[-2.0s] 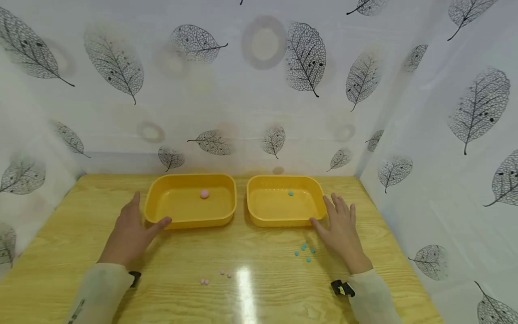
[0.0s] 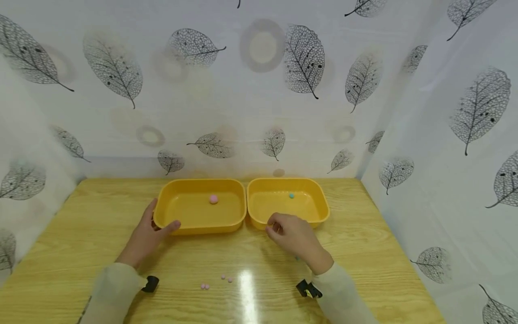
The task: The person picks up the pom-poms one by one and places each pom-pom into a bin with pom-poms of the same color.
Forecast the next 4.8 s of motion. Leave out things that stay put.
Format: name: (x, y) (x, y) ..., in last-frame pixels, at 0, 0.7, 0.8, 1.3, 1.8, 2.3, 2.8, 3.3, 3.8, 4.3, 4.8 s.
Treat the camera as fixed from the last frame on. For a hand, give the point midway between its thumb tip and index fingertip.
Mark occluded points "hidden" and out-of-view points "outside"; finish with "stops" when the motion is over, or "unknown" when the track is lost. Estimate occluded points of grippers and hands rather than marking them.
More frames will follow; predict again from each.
larger yellow plastic bin: (200, 206) (211, 207) stops
small pink pom-pom: (230, 280) (230, 280) (230, 280) (230, 280) hidden hidden hidden hidden hidden hidden (239, 241)
left hand: (164, 210) (176, 211) (177, 211) (181, 212) stops
right hand: (266, 231) (260, 241) (257, 246) (238, 268) (231, 280) (230, 279) (229, 280) (226, 282) (226, 282) (228, 281) (240, 237)

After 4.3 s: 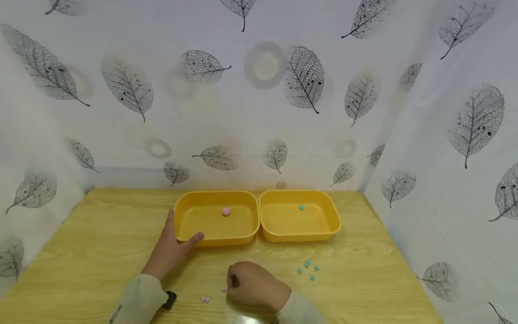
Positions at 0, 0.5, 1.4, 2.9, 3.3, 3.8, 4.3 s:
small pink pom-pom: hidden (241, 250) (242, 235) (240, 209) (241, 210) (238, 214) hidden
right hand: (229, 292) (242, 246) (241, 229) (239, 210) (240, 210) (238, 215) (238, 222)

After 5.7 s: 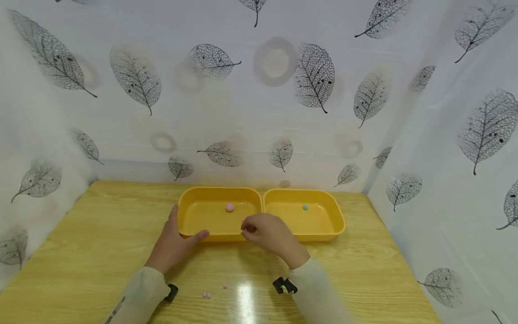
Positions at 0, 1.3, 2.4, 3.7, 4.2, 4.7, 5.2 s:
small pink pom-pom: (225, 286) hidden hidden hidden hidden (219, 251) (245, 216)
right hand: (241, 234) (225, 290) (225, 290) (225, 288) (225, 288) (219, 253) (242, 214)

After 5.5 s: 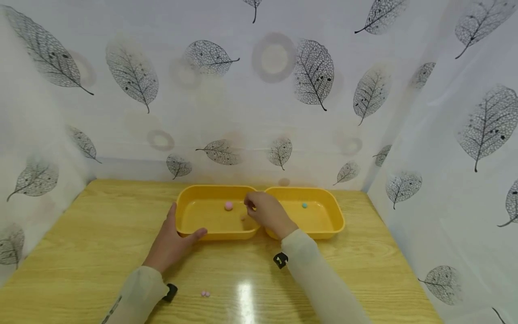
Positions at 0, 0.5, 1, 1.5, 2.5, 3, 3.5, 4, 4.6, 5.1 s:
small pink pom-pom: (248, 211) hidden hidden hidden hidden hidden (252, 221) stops
right hand: (246, 208) (246, 212) (244, 218) (243, 218) (248, 236) (242, 243) (228, 261) (203, 292) (205, 298) (209, 293)

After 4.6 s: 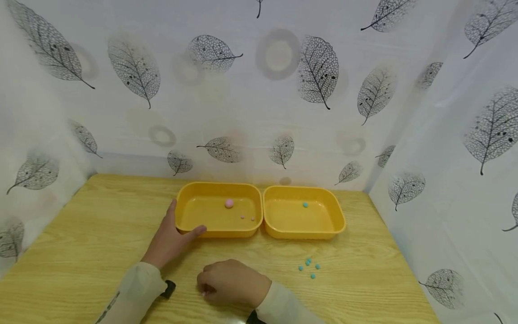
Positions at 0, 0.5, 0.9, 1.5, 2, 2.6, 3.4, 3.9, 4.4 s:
small pink pom-pom: (206, 291) hidden hidden hidden hidden (216, 262) (228, 237) (239, 225) (242, 220)
right hand: (204, 295) (208, 290) (214, 284) (214, 280) (214, 277) (216, 268) (227, 239) (239, 225) (241, 220)

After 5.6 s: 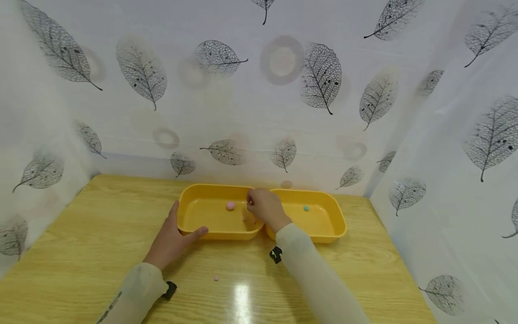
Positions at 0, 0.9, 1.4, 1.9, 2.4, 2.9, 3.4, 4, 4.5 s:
right hand: (248, 204) (248, 215) (248, 208) (254, 224) (250, 235) (240, 249) (225, 274) (216, 286) (221, 286)

